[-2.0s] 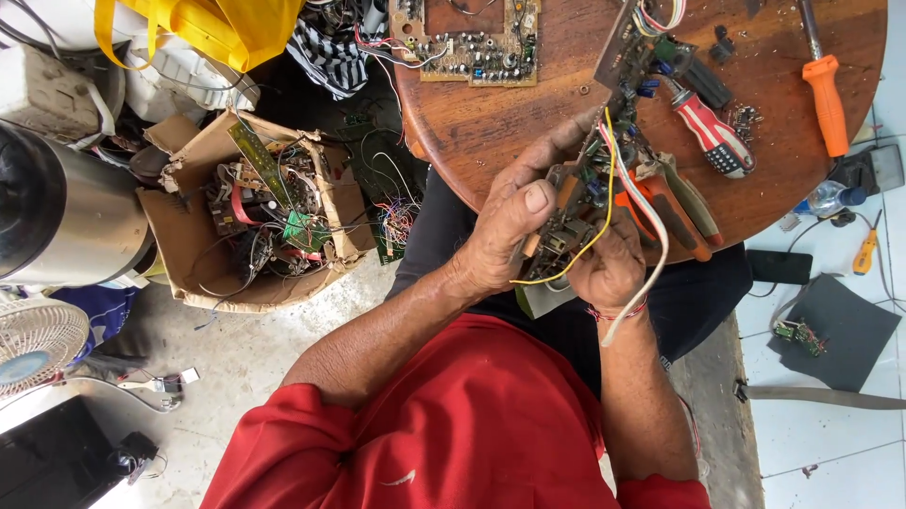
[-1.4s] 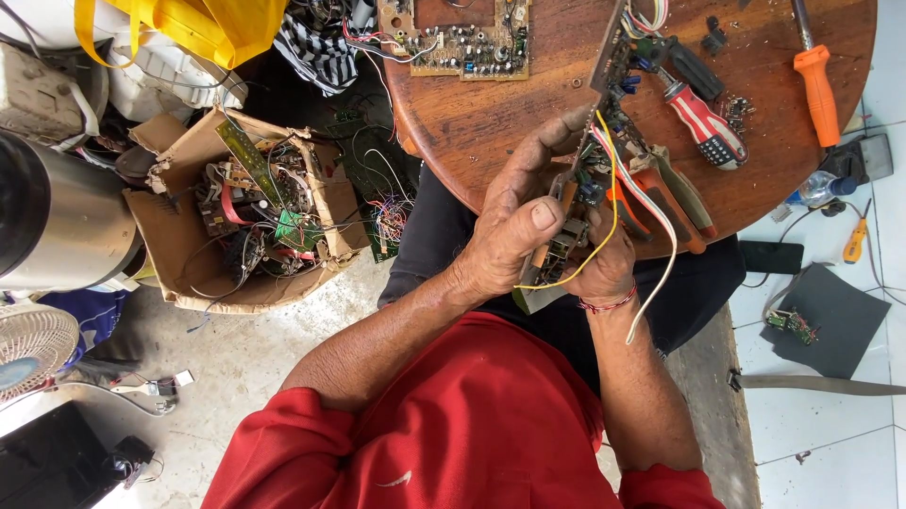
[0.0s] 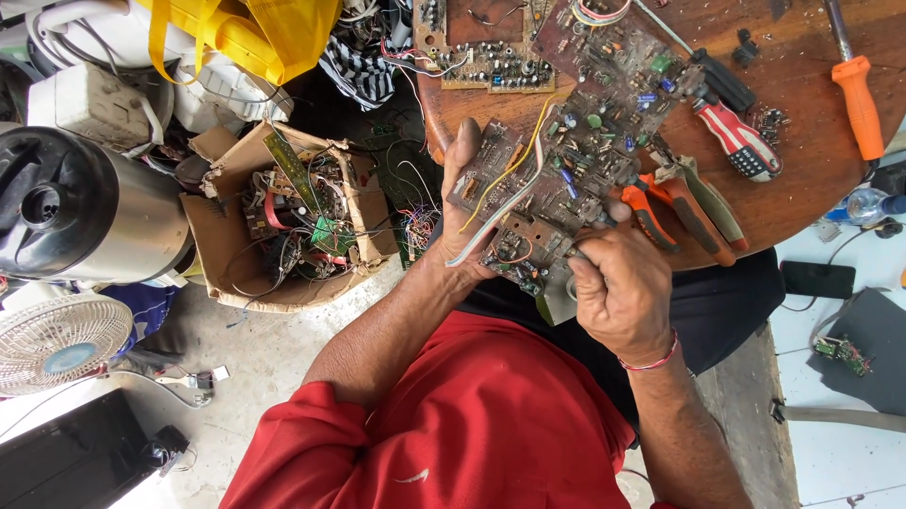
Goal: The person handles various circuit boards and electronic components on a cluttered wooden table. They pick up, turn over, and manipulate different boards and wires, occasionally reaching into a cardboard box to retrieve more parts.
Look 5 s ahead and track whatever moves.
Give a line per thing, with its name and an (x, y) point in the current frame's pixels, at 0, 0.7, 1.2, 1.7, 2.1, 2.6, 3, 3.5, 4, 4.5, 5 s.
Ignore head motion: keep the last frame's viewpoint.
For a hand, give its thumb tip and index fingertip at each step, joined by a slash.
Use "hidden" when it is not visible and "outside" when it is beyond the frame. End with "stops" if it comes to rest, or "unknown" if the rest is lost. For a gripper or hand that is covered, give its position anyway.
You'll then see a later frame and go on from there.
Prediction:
large brown and green notched circuit board with yellow and white wires: (573, 148) (575, 149) (569, 150) (562, 178) (564, 176) (555, 165) (563, 158) (604, 163) (579, 143) (574, 154) (559, 173)
left hand: (471, 125)/(499, 148) (483, 138)/(503, 153) (474, 130)/(520, 142) (496, 118)/(548, 145) (501, 112)/(536, 152) (478, 109)/(535, 140) (522, 162)/(559, 107) (507, 193)/(611, 138) (467, 133)/(496, 157) (491, 126)/(507, 156) (500, 125)/(516, 153)
right hand: (570, 259)/(572, 249) (573, 266)/(585, 252) (562, 267)/(581, 242) (577, 255)/(596, 236) (578, 254)/(595, 242) (596, 238)/(592, 255) (585, 231)/(578, 255) (582, 247)/(562, 213) (563, 267)/(573, 248) (569, 266)/(578, 251) (602, 248)/(582, 274)

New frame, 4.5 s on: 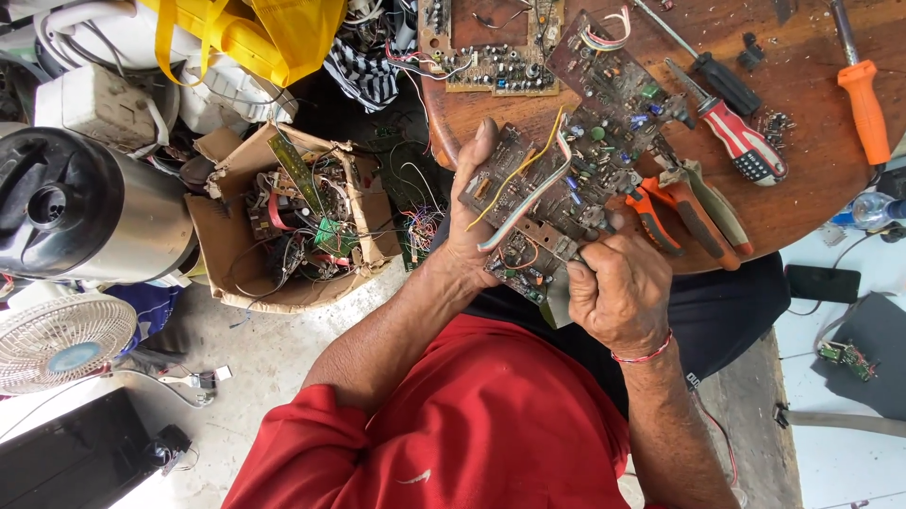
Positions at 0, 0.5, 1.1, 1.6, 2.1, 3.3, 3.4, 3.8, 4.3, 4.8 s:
large brown and green notched circuit board with yellow and white wires: (578, 158) (562, 177) (552, 178) (543, 170) (551, 175) (534, 128) (534, 127) (542, 130) (560, 122) (594, 115)
left hand: (495, 130)/(510, 160) (504, 130)/(520, 158) (496, 127)/(521, 155) (480, 119)/(528, 140) (498, 122)/(520, 154) (452, 116)/(525, 120) (452, 125)/(529, 119) (484, 135)/(527, 109) (525, 159)/(545, 85) (554, 177)/(511, 106)
right hand: (572, 271)/(581, 255) (605, 253)/(585, 279) (578, 248)/(563, 276) (563, 252)/(580, 233) (572, 257)/(583, 247) (589, 249)/(588, 228) (585, 249)/(583, 229) (532, 282)/(586, 215) (579, 265)/(604, 206) (620, 260)/(635, 219)

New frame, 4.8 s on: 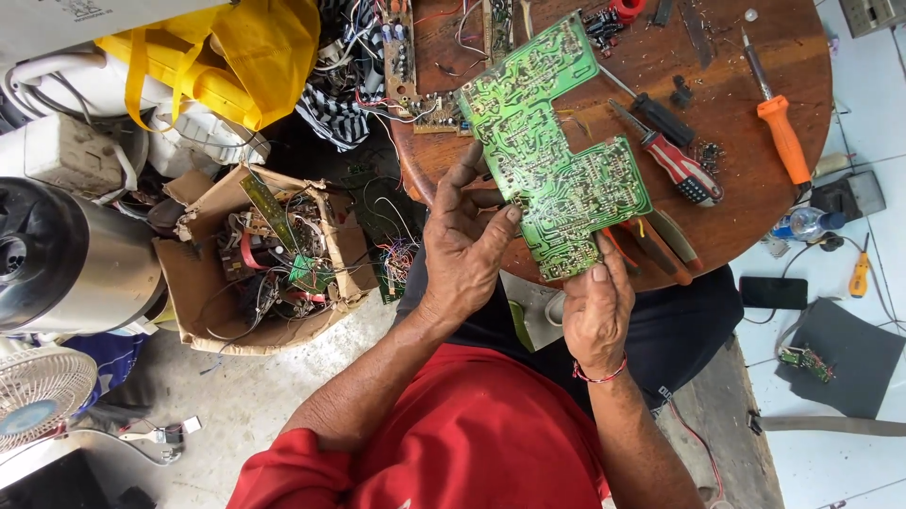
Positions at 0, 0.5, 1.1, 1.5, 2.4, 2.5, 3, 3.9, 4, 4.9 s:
large brown and green notched circuit board with yellow and white wires: (549, 153) (552, 153) (551, 157) (512, 189) (483, 217) (484, 216) (482, 217) (477, 205) (477, 205) (510, 224)
left hand: (516, 210)/(473, 148) (510, 207)/(474, 150) (503, 207)/(472, 156) (449, 238)/(472, 128) (429, 211)/(447, 195) (432, 215)/(441, 194) (448, 229)/(417, 187) (448, 229)/(462, 191) (446, 229)/(468, 193) (481, 239)/(509, 217)
right hand: (585, 283)/(595, 244) (591, 282)/(601, 242) (591, 282)/(601, 241) (538, 303)/(546, 269) (540, 325)/(542, 296) (540, 326)/(542, 296) (540, 329)/(541, 301) (524, 343)/(541, 301) (522, 343)/(541, 301) (525, 306)/(535, 271)

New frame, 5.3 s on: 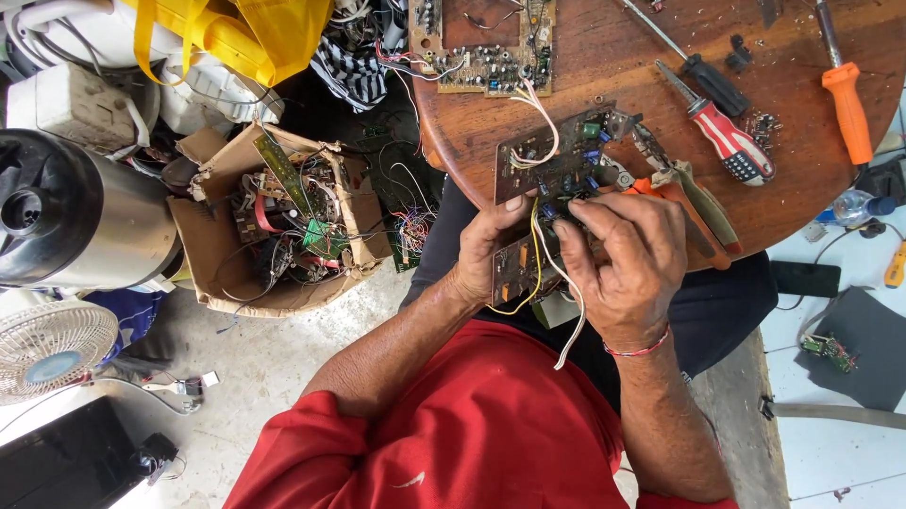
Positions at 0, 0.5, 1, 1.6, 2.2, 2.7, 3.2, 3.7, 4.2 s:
large brown and green notched circuit board with yellow and white wires: (552, 195) (562, 193) (555, 194) (548, 198) (471, 228) (316, 288) (327, 189) (410, 182) (374, 165)
left hand: (522, 203)/(542, 183) (548, 210)/(566, 193) (527, 199)/(543, 191) (523, 184)/(545, 174) (417, 207)/(458, 217) (307, 304)/(307, 263) (340, 208)/(338, 188) (403, 187)/(405, 176) (407, 191)/(397, 182)
right hand: (559, 219)/(572, 199) (566, 210)/(572, 201) (564, 223)/(559, 199) (543, 265)/(558, 216) (509, 303)/(532, 239) (409, 340)/(404, 266) (477, 293)/(470, 263) (464, 281)/(459, 257) (456, 281)/(448, 261)

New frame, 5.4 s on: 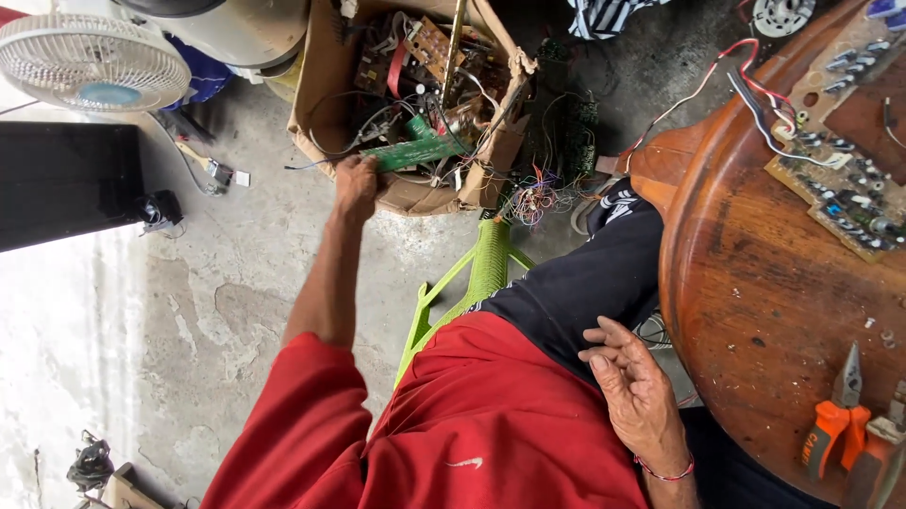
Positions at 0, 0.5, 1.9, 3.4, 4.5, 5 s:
long tan and green circuit board with red LEDs: (413, 151) (386, 150) (235, 196) (516, 83) (786, 166) outside
small beige circuit board with yellow components: hidden hidden (414, 239) (810, 365) (842, 375) (842, 375)
left hand: (374, 156)/(378, 159) (333, 129)/(339, 148) (155, 143)/(177, 150) (340, 48)/(344, 59) (582, 231)/(587, 218) (574, 215)/(583, 213)
right hand: (597, 359)/(597, 322) (587, 356)/(593, 318) (437, 229)/(441, 216) (839, 394)/(885, 393) (782, 315)/(746, 329) outside

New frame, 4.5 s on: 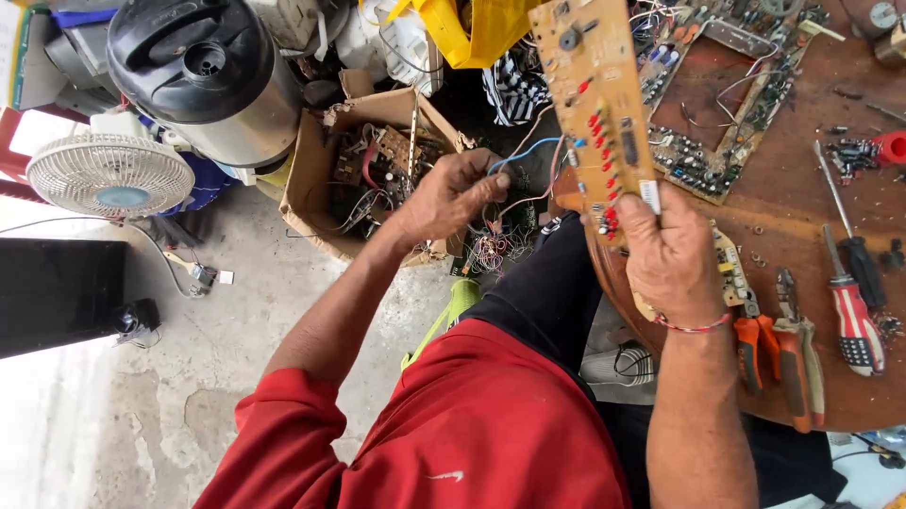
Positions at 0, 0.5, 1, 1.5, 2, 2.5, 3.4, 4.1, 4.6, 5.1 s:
long tan and green circuit board with red LEDs: (597, 106) (775, 126) (689, 167) (688, 206) (670, 199) (659, 186) (659, 183) (655, 188) (675, 190) (635, 212)
left hand: (504, 179)/(509, 182) (489, 145)/(497, 153) (568, 213)/(589, 201) (630, 196)/(636, 182) (619, 194)/(622, 191) (628, 159)/(606, 187) (633, 218)/(613, 173) (637, 225)/(617, 179) (632, 228)/(629, 184) (646, 237)/(641, 201)
right hand: (626, 187)/(618, 214) (730, 204)/(720, 226) (703, 244)/(673, 245) (705, 284)/(676, 266) (680, 265)/(658, 276) (710, 287)/(698, 249) (653, 297)/(684, 258) (692, 288)/(692, 263) (716, 292)/(715, 264) (705, 307)/(705, 283)

